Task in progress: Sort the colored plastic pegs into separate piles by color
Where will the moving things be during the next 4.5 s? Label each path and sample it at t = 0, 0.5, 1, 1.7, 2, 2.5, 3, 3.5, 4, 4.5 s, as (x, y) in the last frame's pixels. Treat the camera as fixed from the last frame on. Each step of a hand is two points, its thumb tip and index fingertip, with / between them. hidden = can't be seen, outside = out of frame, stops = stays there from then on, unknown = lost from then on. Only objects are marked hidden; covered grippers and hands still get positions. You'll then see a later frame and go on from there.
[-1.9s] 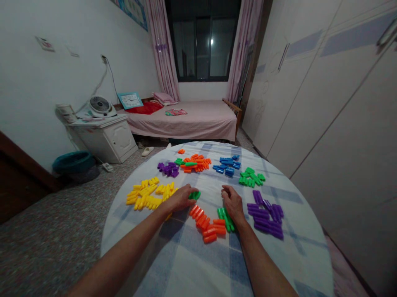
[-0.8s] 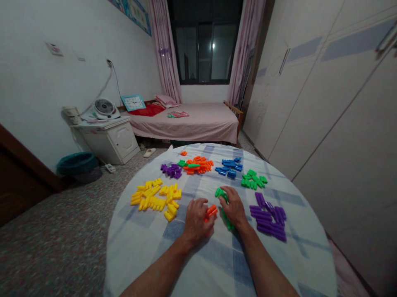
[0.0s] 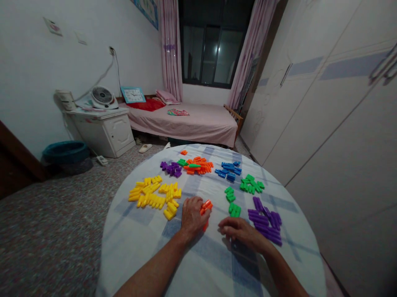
purple pegs: (266, 220) (266, 220) (266, 220) (266, 220) (266, 220) (266, 220) (266, 220) (266, 220) (265, 221) (252, 226)
orange pegs: (205, 210) (204, 209) (205, 209) (201, 207) (199, 208) (201, 193) (200, 184) (203, 179) stops
small bunch of green pegs: (234, 210) (237, 194) hidden hidden hidden hidden hidden hidden hidden hidden
orange peg block: hidden hidden hidden hidden hidden (214, 194) (219, 192) (220, 185) stops
left hand: (208, 208)/(207, 207) (206, 207)/(205, 206) (207, 205)/(206, 203) (188, 190)/(193, 192) (189, 191)/(193, 192) unknown
right hand: (225, 223)/(219, 223) (217, 198)/(213, 193) (218, 200)/(216, 190) (203, 218)/(203, 199) (202, 219)/(199, 201) (202, 209)/(197, 201) (199, 203)/(195, 198) (217, 197)/(215, 192) (269, 202)/(271, 196) (250, 210)/(249, 204)

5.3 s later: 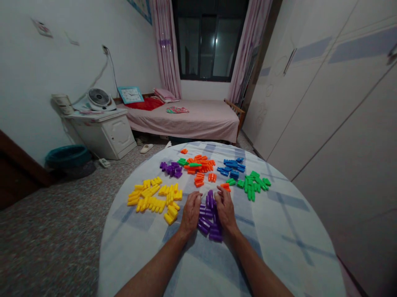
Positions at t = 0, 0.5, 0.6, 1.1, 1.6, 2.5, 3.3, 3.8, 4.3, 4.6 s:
purple pegs: (210, 217) (211, 216) (211, 217) (212, 216) (212, 216) (212, 216) (212, 216) (210, 201) (202, 201) (200, 202)
green peg pieces: (189, 163) (189, 163) (189, 163) (189, 163) (191, 165) (199, 164) (242, 179) hidden hidden hidden
left hand: (200, 197)/(203, 195) (198, 198)/(199, 194) (197, 196)/(197, 192) (194, 170)/(195, 164) (184, 166)/(187, 162) (197, 170)/(198, 167) (228, 188)/(233, 183) (219, 230)/(220, 219) (196, 198)/(197, 190) (183, 192)/(185, 187)
right hand: (217, 194)/(216, 188) (220, 191)/(215, 191) (222, 191)/(217, 190) (223, 191)/(218, 190) (221, 192)/(216, 192) (221, 192)/(216, 192) (223, 190)/(219, 190) (225, 188)/(220, 189) (223, 189)/(218, 190) (222, 190)/(218, 190)

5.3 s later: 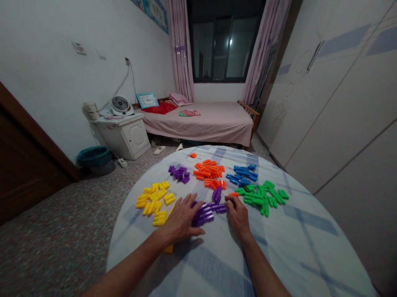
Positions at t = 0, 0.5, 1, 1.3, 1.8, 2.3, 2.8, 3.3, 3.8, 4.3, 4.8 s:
yellow pegs: (157, 205) (157, 205) (157, 205) (157, 205) (157, 205) (164, 210) (169, 219) (176, 223) (187, 231) (209, 231) (205, 232)
purple pegs: (206, 210) (209, 201) (199, 200) (196, 199) (184, 185) stops
left hand: (201, 231)/(203, 203) (198, 205)/(200, 196) (225, 224)/(230, 200) (223, 212)/(225, 204) (199, 195)/(204, 191) (164, 185)/(164, 181) (159, 207)/(161, 200) (172, 206)/(174, 196) (177, 218)/(180, 211) (198, 211)/(200, 203) (161, 192)/(165, 188)
right hand: (229, 201)/(225, 199) (229, 203)/(224, 201) (236, 198)/(231, 194) (237, 198)/(232, 195) (235, 198)/(231, 195) (233, 199)/(229, 196) (231, 201)/(228, 196) (231, 201)/(228, 197) (230, 202)/(227, 198) (228, 206)/(225, 203) (234, 214)/(230, 210)

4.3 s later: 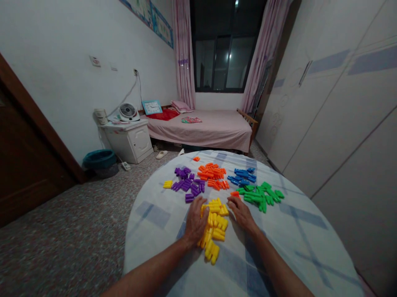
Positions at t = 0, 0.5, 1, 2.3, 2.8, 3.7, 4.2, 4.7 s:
purple pegs: (189, 185) (189, 185) (189, 185) (184, 183) (180, 183) stops
large bunch of green pegs: (262, 196) (262, 196) (262, 196) (262, 196) (262, 196) (258, 195) (255, 207) (260, 208)
orange peg block: (235, 195) (235, 195) (235, 195) (235, 195) (233, 194) (220, 174) hidden hidden
yellow peg block: (168, 184) (168, 186) (191, 212) (191, 215) stops
left hand: (204, 206)/(206, 199) (169, 191)/(172, 188) (198, 206)/(200, 199) (189, 193)/(184, 180) (210, 191)/(212, 189) (208, 186)/(209, 186) stops
right hand: (230, 203)/(227, 201) (236, 210)/(232, 207) (237, 210)/(232, 208) (236, 210)/(232, 209) (232, 207)/(233, 194) (245, 179)/(248, 174) (259, 194)/(260, 193) (240, 191)/(241, 188)

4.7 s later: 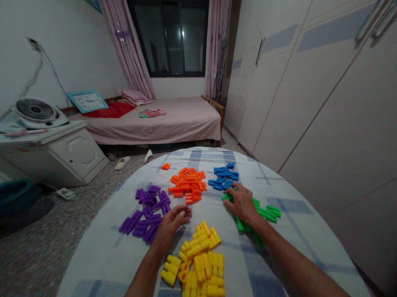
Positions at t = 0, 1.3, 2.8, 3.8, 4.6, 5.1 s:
large bunch of green pegs: (253, 216) (264, 232) (258, 228) (267, 229) (264, 220) (265, 219)
left hand: (185, 211)/(188, 209) (185, 211)/(188, 208) (185, 211)/(188, 208) (249, 248)/(243, 225) (252, 208)/(251, 200) (257, 202)/(256, 196)
right hand: (226, 199)/(227, 194) (227, 194)/(222, 186) (263, 202)/(259, 199) (272, 253)/(272, 230) (267, 210)/(265, 201) (273, 210)/(269, 202)

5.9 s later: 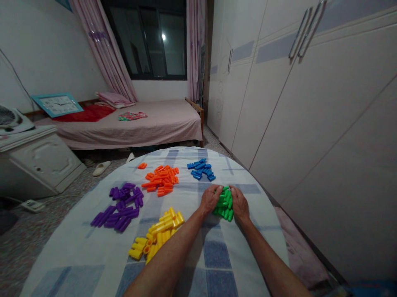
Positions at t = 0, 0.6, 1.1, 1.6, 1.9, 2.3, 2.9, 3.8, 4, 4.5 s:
yellow pegs: (158, 238) (158, 238) (158, 238) (163, 250) (166, 253) (167, 263) (170, 249) stops
purple pegs: (120, 208) (120, 208) (120, 208) (120, 208) (120, 208) (120, 208) (120, 208) (129, 205) (130, 205) (126, 212)
left hand: (220, 186)/(224, 190) (217, 182)/(222, 189) (195, 224)/(196, 210) (163, 295)/(151, 241) (173, 285)/(164, 234) (169, 279)/(165, 240) (171, 288)/(164, 241) (133, 181)/(130, 180) (134, 187)/(130, 186) (134, 193)/(131, 183)
right hand: (233, 189)/(228, 187) (235, 190)/(229, 188) (236, 191)/(232, 187) (174, 212)/(171, 205) (168, 224)/(165, 222) (170, 237)/(167, 233) (175, 291)/(175, 240) (189, 213)/(186, 208) stops

